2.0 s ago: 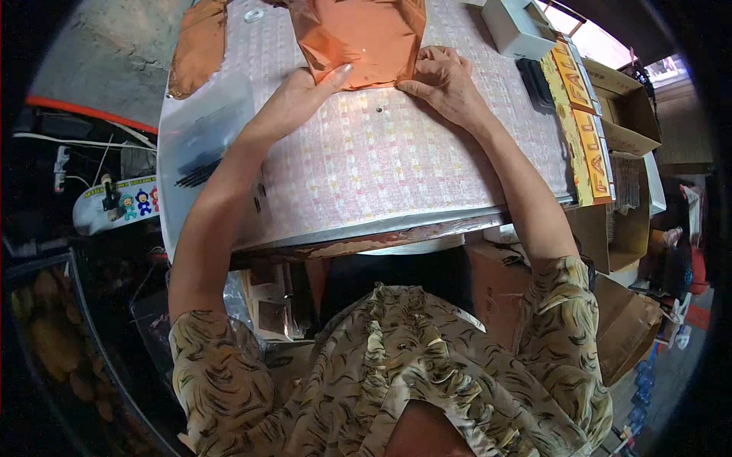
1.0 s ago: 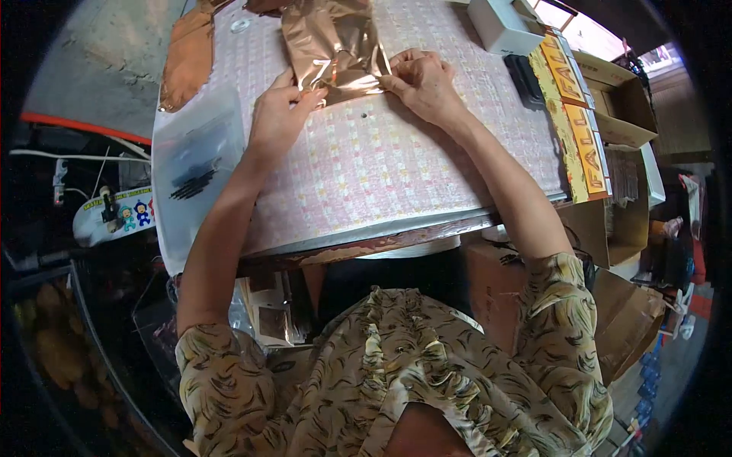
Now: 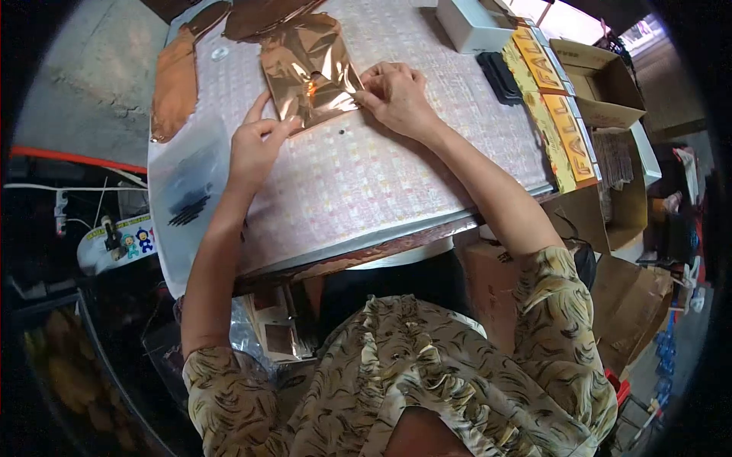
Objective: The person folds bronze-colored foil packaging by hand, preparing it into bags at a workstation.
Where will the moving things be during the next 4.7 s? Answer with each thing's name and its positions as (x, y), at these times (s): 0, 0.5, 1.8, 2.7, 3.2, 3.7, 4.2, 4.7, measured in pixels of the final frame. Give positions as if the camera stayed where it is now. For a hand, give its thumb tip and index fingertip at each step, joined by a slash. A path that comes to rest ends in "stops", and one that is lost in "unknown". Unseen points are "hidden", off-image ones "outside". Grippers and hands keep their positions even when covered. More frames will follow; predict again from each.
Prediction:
folded bronze foil sheet: (309, 71) (308, 72) (305, 73) (303, 75) (302, 71) (313, 74) (313, 73) (304, 11)
left hand: (292, 124)/(291, 127) (292, 123)/(290, 129) (293, 123)/(286, 131) (301, 120)/(286, 87) (302, 123)/(285, 88) (303, 122)/(285, 86) (303, 120)/(283, 85) (257, 116)/(221, 90)
right hand: (357, 94)/(366, 85) (356, 86)/(366, 88) (309, 98)/(323, 59) (311, 98)/(329, 59) (309, 76)/(328, 45) (349, 13)/(357, 16) (314, 45)/(329, 44) (353, 18)/(354, 11)

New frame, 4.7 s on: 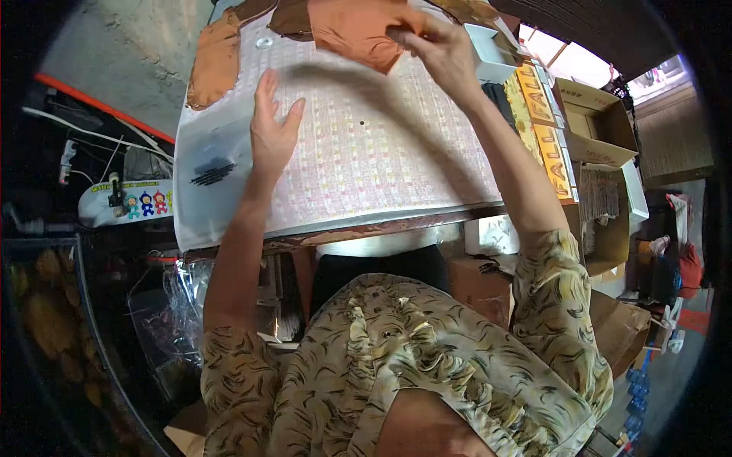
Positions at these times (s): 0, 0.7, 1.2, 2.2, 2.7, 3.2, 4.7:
folded bronze foil sheet: (357, 29) (395, 149) (379, 142) (390, 145) stops
left hand: (301, 102)/(274, 74) (368, 121)/(373, 96) (326, 109)/(326, 92) (385, 118)/(391, 88) (387, 123)/(394, 90) (386, 123)/(400, 102) (388, 121)/(394, 90)
right hand: (392, 42)/(394, 37) (434, 147)/(426, 124) (394, 102)/(408, 101) (402, 99)/(412, 97) (411, 101)/(402, 89) (416, 104)/(412, 81) (431, 107)/(407, 93)

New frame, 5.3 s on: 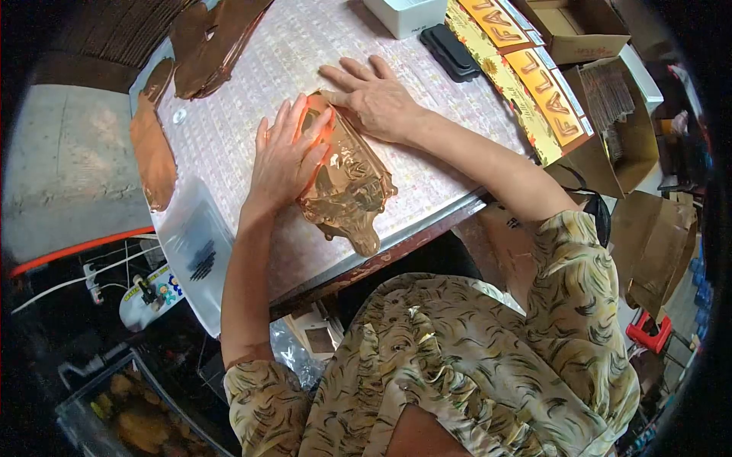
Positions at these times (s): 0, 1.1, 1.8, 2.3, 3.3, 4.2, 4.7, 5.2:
folded bronze foil sheet: (343, 169) (343, 170) (335, 175) (327, 167) (316, 152) stops
left hand: (323, 145)/(326, 111) (322, 146)/(331, 120) (325, 148)/(297, 99) (255, 149)/(255, 139) (251, 121)/(250, 116) (257, 170)/(256, 167) (251, 128)/(242, 122) (250, 119)/(250, 114)
right hand: (344, 112)/(320, 94) (341, 108)/(319, 88) (353, 138)/(324, 129) (355, 135)/(326, 131) (345, 125)/(317, 119) stops

